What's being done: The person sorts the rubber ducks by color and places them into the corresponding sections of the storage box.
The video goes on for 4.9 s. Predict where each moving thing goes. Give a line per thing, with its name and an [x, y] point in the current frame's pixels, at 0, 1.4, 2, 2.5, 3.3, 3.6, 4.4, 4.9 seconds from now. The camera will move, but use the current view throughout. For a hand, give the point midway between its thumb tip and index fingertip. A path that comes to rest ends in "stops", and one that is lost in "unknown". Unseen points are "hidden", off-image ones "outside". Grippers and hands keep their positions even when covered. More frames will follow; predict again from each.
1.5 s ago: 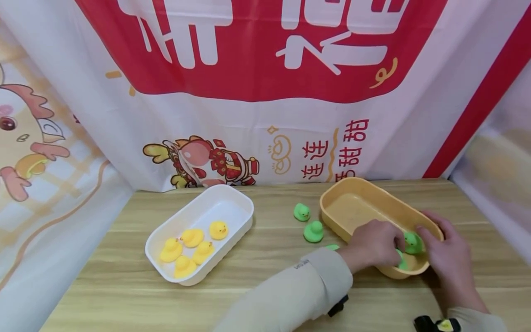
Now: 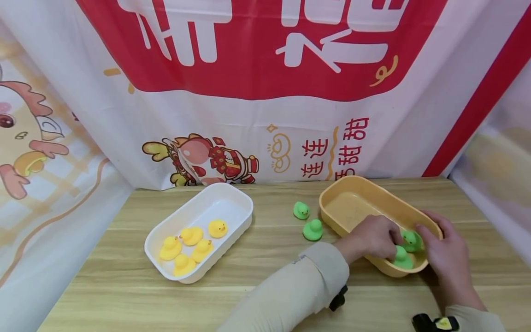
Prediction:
left hand: [392, 252] [398, 251] [422, 239] [420, 232] [326, 240] [323, 245] [320, 250] [320, 257]
right hand: [414, 215] [418, 218] [420, 218] [421, 219] [418, 219] [419, 219] [428, 219] [429, 221]

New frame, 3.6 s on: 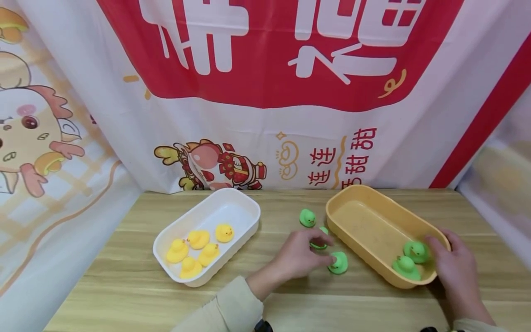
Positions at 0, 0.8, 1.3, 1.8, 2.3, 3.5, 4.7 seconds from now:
green rubber duck: [338, 263] [337, 262] [336, 263] [338, 265] [340, 265] [337, 258] [336, 276]
left hand: [331, 252] [328, 256] [327, 264] [331, 269] [334, 268] [330, 259] [328, 267]
right hand: [427, 229] [435, 229] [436, 231] [438, 231] [437, 230] [439, 234] [441, 236]

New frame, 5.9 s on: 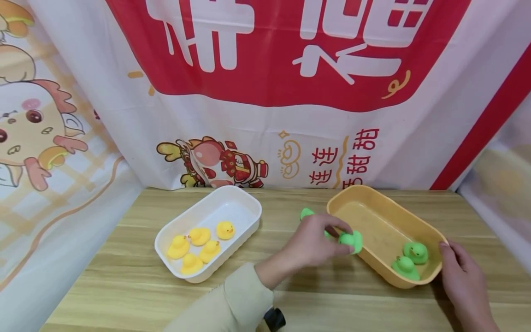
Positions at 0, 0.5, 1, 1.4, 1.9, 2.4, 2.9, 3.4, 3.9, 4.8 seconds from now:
green rubber duck: [351, 242] [370, 233] [395, 249] [391, 255] [392, 252] [387, 251] [382, 251] stops
left hand: [349, 243] [368, 234] [390, 249] [382, 248] [382, 250] [381, 249] [400, 238] [381, 223] [341, 226] [322, 231]

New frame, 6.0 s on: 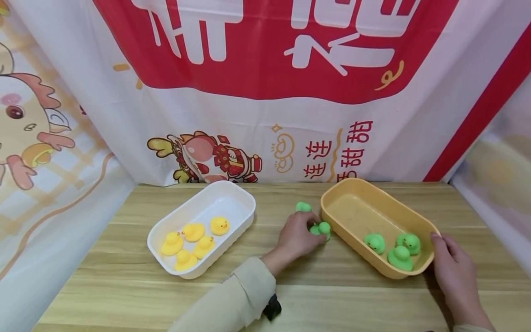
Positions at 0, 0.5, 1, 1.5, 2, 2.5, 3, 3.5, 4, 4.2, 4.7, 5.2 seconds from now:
green rubber duck: [321, 230] [321, 229] [320, 230] [314, 216] [322, 201] [337, 203] [370, 211] [374, 212] [384, 226] [385, 228] [385, 228] [381, 230]
left hand: [320, 231] [320, 230] [319, 231] [314, 216] [320, 201] [336, 204] [368, 211] [370, 213] [377, 227] [376, 229] [379, 225] [384, 213]

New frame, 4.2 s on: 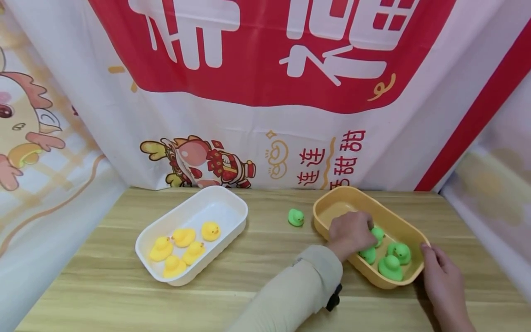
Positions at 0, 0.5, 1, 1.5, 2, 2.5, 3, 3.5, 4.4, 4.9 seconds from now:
left hand: [367, 237] [371, 232] [375, 221] [358, 218] [315, 210] [298, 208] [298, 214] [295, 219] stops

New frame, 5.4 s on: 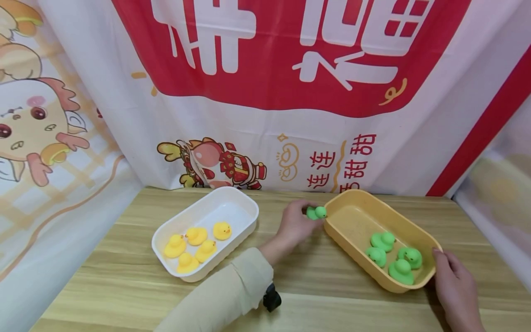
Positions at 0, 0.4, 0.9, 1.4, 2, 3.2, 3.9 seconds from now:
green rubber duck: [316, 213] [321, 214] [319, 214] [320, 213] [320, 213] [361, 217] [364, 223]
left hand: [318, 214] [321, 214] [319, 214] [320, 214] [320, 213] [360, 218] [358, 225]

